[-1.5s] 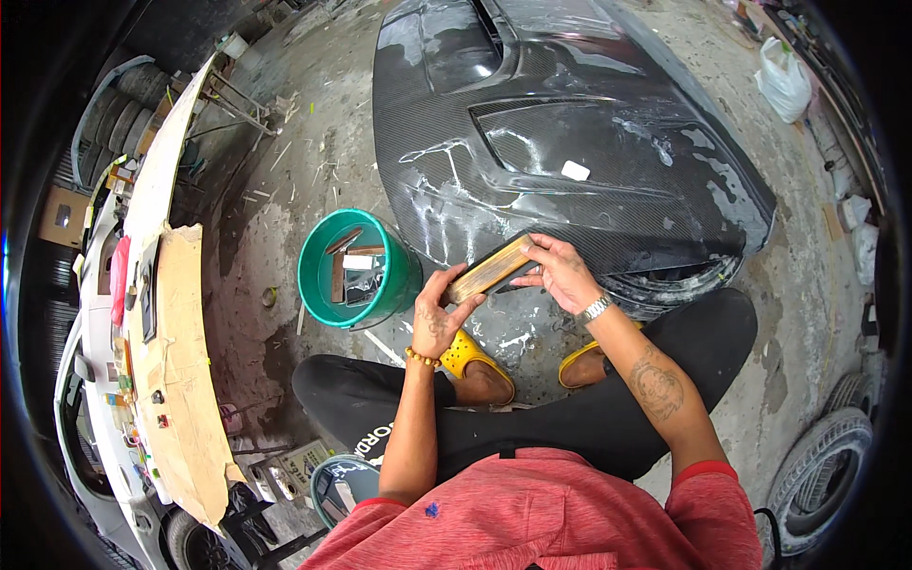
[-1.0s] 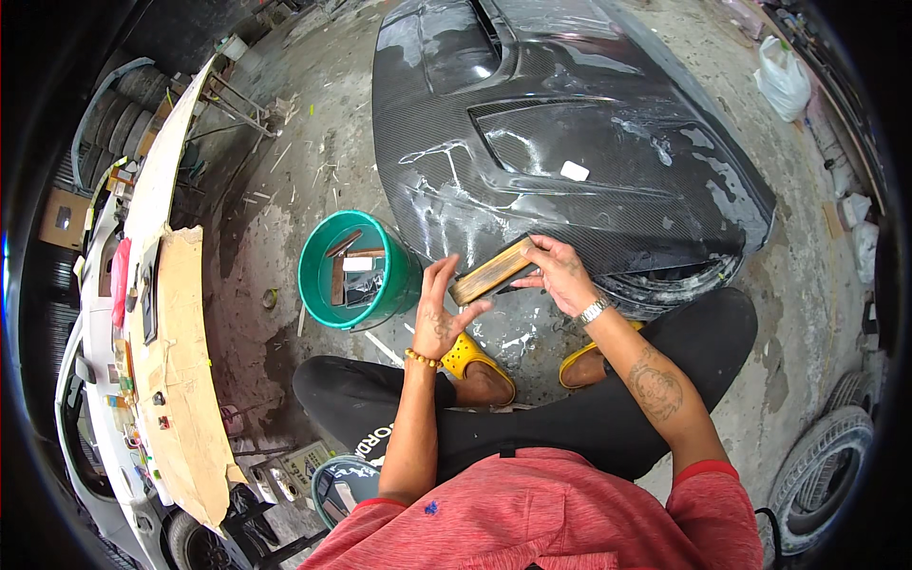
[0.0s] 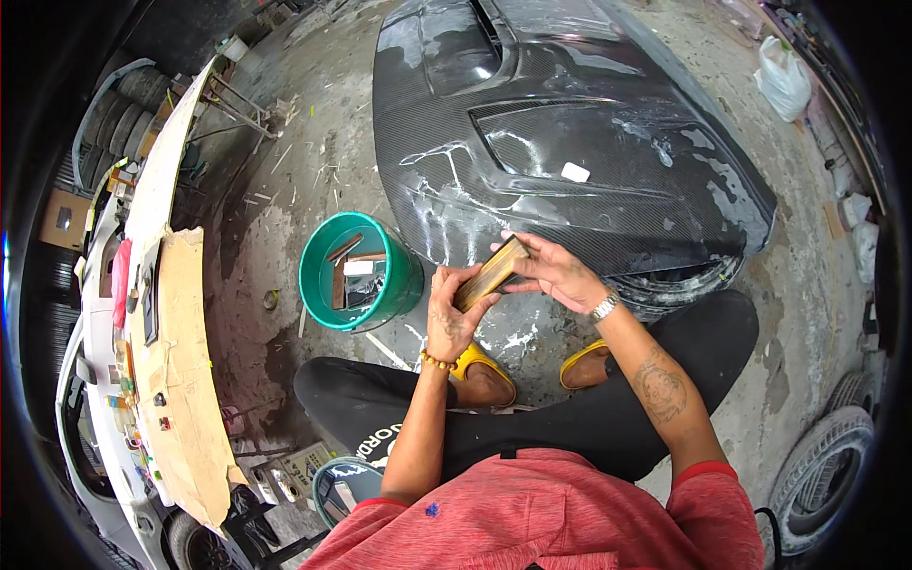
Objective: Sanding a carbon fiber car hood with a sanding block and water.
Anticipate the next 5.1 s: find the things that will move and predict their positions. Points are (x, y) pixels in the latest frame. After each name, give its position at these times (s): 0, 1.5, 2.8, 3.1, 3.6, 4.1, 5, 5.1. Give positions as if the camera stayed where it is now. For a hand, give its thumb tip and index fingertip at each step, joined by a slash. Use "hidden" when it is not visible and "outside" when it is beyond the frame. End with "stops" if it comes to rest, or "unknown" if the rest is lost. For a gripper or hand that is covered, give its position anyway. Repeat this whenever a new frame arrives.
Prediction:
wooden sanding block with sandpaper: (490, 274) (394, 241) (425, 247) (379, 229) (329, 324) (301, 315) (409, 208) (411, 209)
left hand: (496, 299)/(479, 268) (409, 248)/(394, 237) (410, 258)/(411, 233) (382, 237)/(368, 227) (327, 314)/(330, 330) (302, 306)/(301, 320) (420, 212)/(408, 209) (426, 215)/(415, 213)
right hand: (518, 259)/(504, 242) (506, 277)/(501, 258) (435, 235)/(426, 241) (533, 185)/(541, 177) (573, 161)/(583, 140) (680, 149)/(684, 128) (714, 199)/(718, 173) (714, 198)/(718, 173)

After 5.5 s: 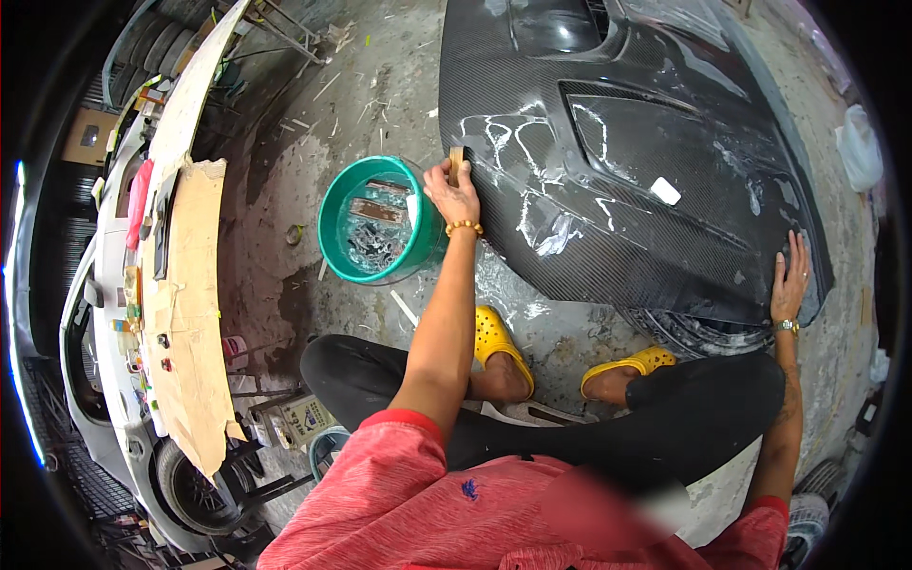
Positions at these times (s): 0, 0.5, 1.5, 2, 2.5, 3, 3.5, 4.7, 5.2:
wooden sanding block with sandpaper: (456, 165) (424, 167) (358, 204) (381, 178) (445, 194) (460, 205) (473, 238) (448, 180) (448, 150)
left hand: (473, 173)/(457, 171) (432, 172)/(419, 171) (373, 208)/(359, 203) (396, 185)/(382, 181) (463, 209)/(449, 205) (474, 217)/(458, 213) (473, 222)/(459, 219) (462, 194)/(449, 190) (464, 165)/(450, 158)

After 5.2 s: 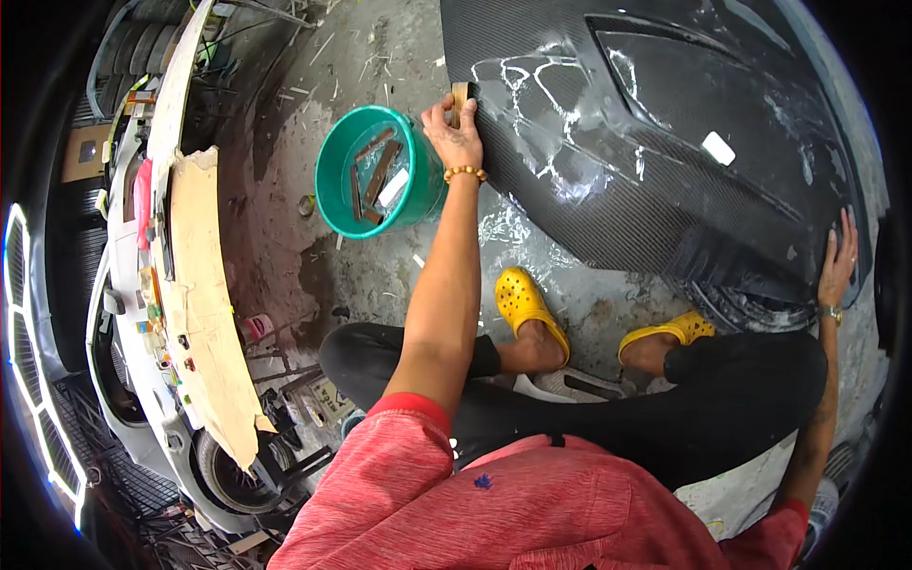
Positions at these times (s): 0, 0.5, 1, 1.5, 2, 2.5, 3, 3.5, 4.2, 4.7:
wooden sanding block with sandpaper: (460, 101) (463, 96) (469, 96) (488, 98) (491, 109) (468, 102) (475, 132) (489, 186) (487, 175) (467, 138)
left hand: (481, 117)/(463, 110) (478, 112)/(466, 106) (486, 119)/(471, 108) (510, 125)/(494, 100) (506, 134)/(493, 110) (485, 121)/(467, 98) (488, 149)/(472, 127) (490, 178)/(470, 161) (494, 184)/(472, 168) (488, 155)/(467, 139)

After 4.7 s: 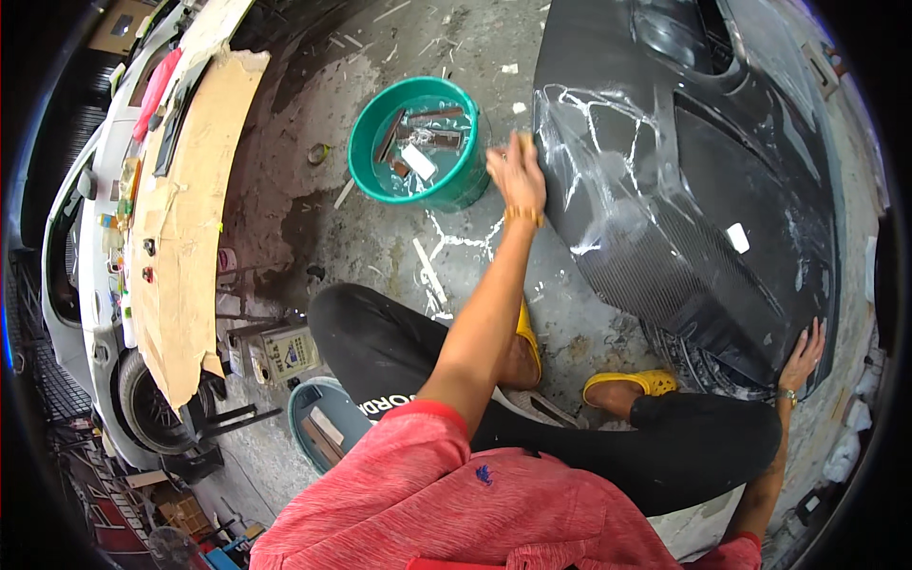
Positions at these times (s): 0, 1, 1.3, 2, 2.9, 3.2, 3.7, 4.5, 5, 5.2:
wooden sanding block with sandpaper: (523, 147) (584, 196) (592, 141) (616, 276) (615, 237) (544, 95) (530, 98) (566, 208) (540, 196) (557, 246)
left hand: (535, 169)/(522, 148) (586, 202)/(580, 170) (593, 166)/(591, 138) (608, 258)/(620, 227) (603, 230)/(606, 201) (557, 117)/(546, 96) (540, 124)/(528, 102) (563, 210)/(558, 178) (541, 219)/(536, 189) (547, 242)/(544, 213)

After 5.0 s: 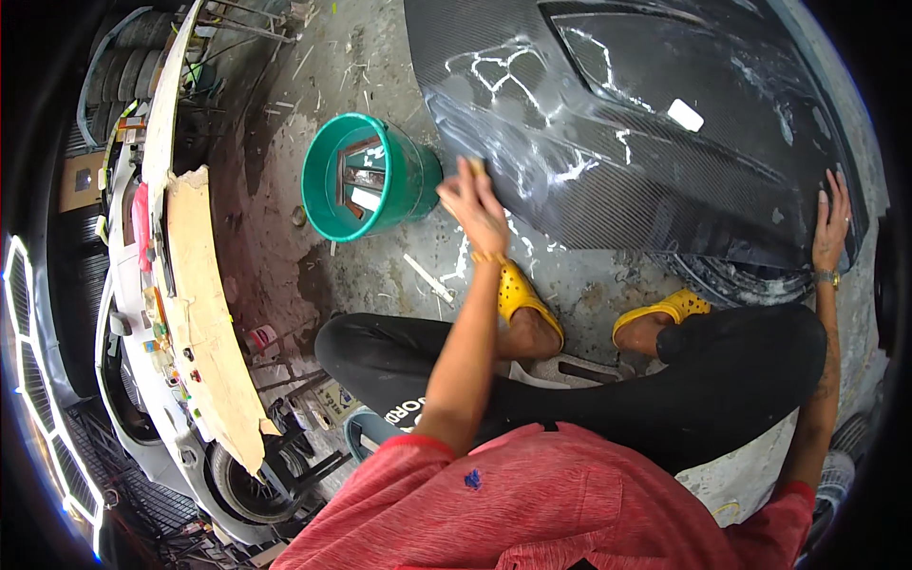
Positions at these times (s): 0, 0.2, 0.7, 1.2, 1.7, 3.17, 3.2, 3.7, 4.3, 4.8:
wooden sanding block with sandpaper: (475, 172) (513, 211) (511, 217) (482, 181) (443, 152) (508, 154) (536, 182) (338, 120) (360, 164) (536, 166)
left hand: (487, 193)/(466, 169) (503, 212)/(485, 187) (506, 211)/(485, 187) (495, 198)/(474, 178) (465, 171)/(438, 158) (491, 133)/(472, 110) (519, 159)/(502, 130) (353, 120)/(349, 119) (375, 167)/(366, 169) (528, 163)/(512, 139)

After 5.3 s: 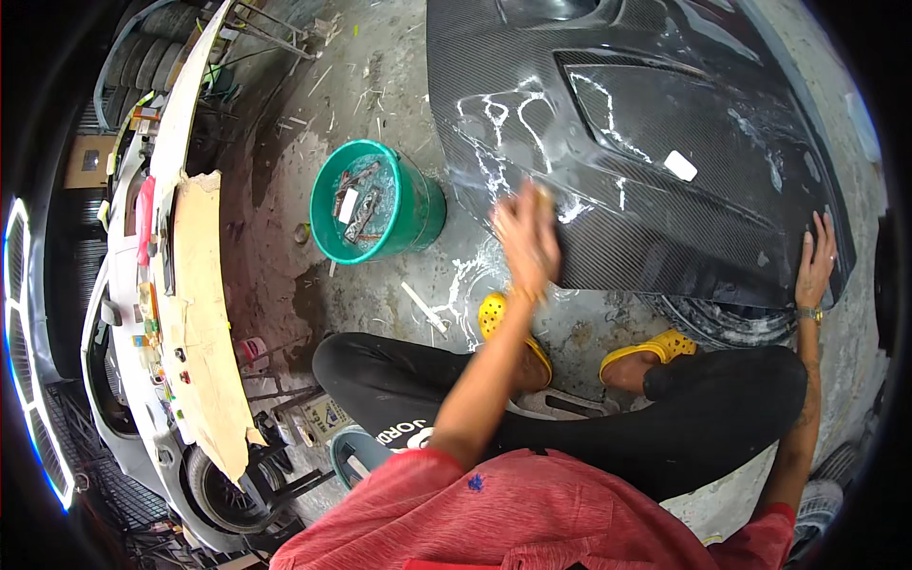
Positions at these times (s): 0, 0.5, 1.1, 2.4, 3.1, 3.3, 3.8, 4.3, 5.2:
wooden sanding block with sandpaper: (539, 202) (555, 209) (605, 259) (483, 149) (507, 226) (437, 140) (437, 148) (436, 147) (443, 153)
left hand: (534, 199)/(520, 170) (554, 216)/(538, 185) (604, 251)/(604, 218) (494, 167)/(482, 149) (501, 216)/(485, 195) (449, 145)/(431, 140) (450, 157)/(435, 146) (449, 157)/(434, 148) (456, 164)/(439, 152)

